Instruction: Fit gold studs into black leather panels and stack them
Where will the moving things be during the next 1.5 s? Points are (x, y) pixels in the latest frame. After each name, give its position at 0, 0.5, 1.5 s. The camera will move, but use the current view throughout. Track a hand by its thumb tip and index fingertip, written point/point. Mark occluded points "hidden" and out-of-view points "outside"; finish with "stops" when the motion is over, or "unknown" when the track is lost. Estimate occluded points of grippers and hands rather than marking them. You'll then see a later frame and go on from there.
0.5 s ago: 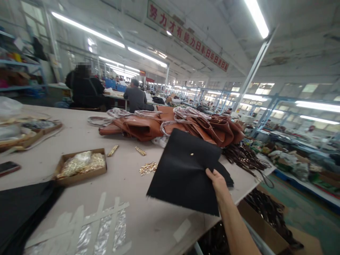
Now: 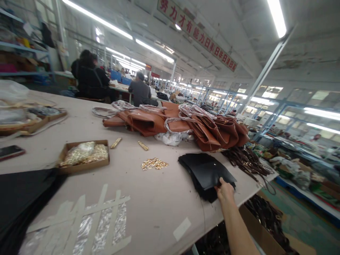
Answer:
black leather panel: (209, 171) (190, 180) hidden
small gold stud: (215, 164) (198, 178) hidden
right hand: (218, 172)/(219, 177) (174, 204)/(177, 193) outside

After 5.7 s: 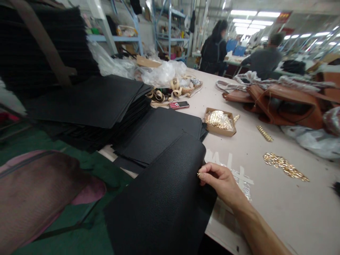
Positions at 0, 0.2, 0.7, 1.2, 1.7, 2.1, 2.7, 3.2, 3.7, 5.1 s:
black leather panel: (162, 202) (165, 199) (216, 207) (260, 213) (252, 212) (236, 220) (230, 222) (225, 220) (222, 214) outside
bunch of gold studs: hidden hidden hidden hidden (211, 191) (207, 194) (207, 195) (208, 195) (207, 197) hidden
small gold stud: (198, 174) (199, 173) hidden hidden hidden (246, 195) (245, 195) (243, 194) (244, 195) (263, 206)

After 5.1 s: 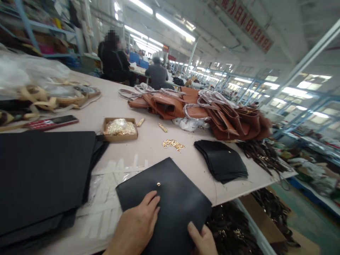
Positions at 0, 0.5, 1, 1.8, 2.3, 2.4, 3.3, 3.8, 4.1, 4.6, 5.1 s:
black leather panel: (167, 205) (199, 156) (227, 159) (178, 164) stops
small gold stud: (158, 184) (190, 147) (224, 151) hidden hidden hidden hidden hidden hidden hidden hidden
right hand: (195, 218)/(189, 219) (221, 159)/(218, 159) (233, 165)/(235, 171) (98, 237)/(98, 240) (71, 219)/(77, 218) (64, 212)/(69, 210) (63, 245)/(50, 253) outside (79, 248)/(67, 252) outside outside

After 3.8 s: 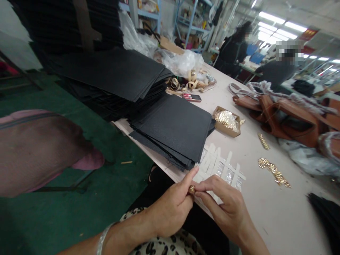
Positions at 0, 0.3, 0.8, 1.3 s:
bunch of gold studs: (192, 190) (187, 194) (202, 193) (205, 207)
left hand: (196, 194)/(198, 168) (196, 186)/(200, 170) (197, 182)/(203, 176) (208, 208)/(211, 215)
right hand: (200, 194)/(193, 191) (212, 194)/(210, 190) (207, 200)/(202, 192) (207, 211)/(206, 216)

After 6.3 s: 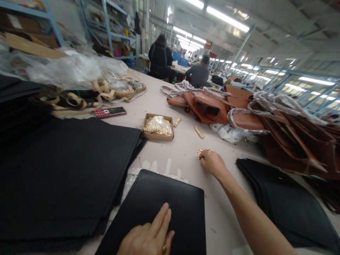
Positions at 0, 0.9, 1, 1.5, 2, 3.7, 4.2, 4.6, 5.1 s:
black leather panel: (162, 216) outside outside outside (136, 254) outside (323, 215) (300, 204) (264, 247)
bunch of gold studs: hidden (169, 245) (168, 246) (169, 250) (167, 253) hidden hidden hidden outside
small gold stud: hidden hidden (167, 210) (169, 210) (166, 212) (181, 213) (333, 210) (311, 194) hidden
left hand: (166, 228)/(171, 210) (168, 238)/(172, 215) (169, 238)/(172, 216) (170, 239)/(171, 221) (169, 236)/(169, 222) unknown
right hand: (205, 157)/(201, 157) (192, 199)/(193, 197) (184, 209)/(185, 203) (171, 211)/(171, 213) (167, 210)/(169, 213) outside (325, 228)/(324, 234) (285, 206)/(285, 215) outside

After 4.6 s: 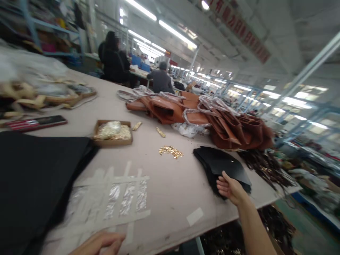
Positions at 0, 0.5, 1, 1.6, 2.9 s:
black leather panel: (226, 169) (178, 190) (178, 190) (178, 190) hidden
right hand: (221, 174)/(222, 180) outside/(92, 252) outside outside outside

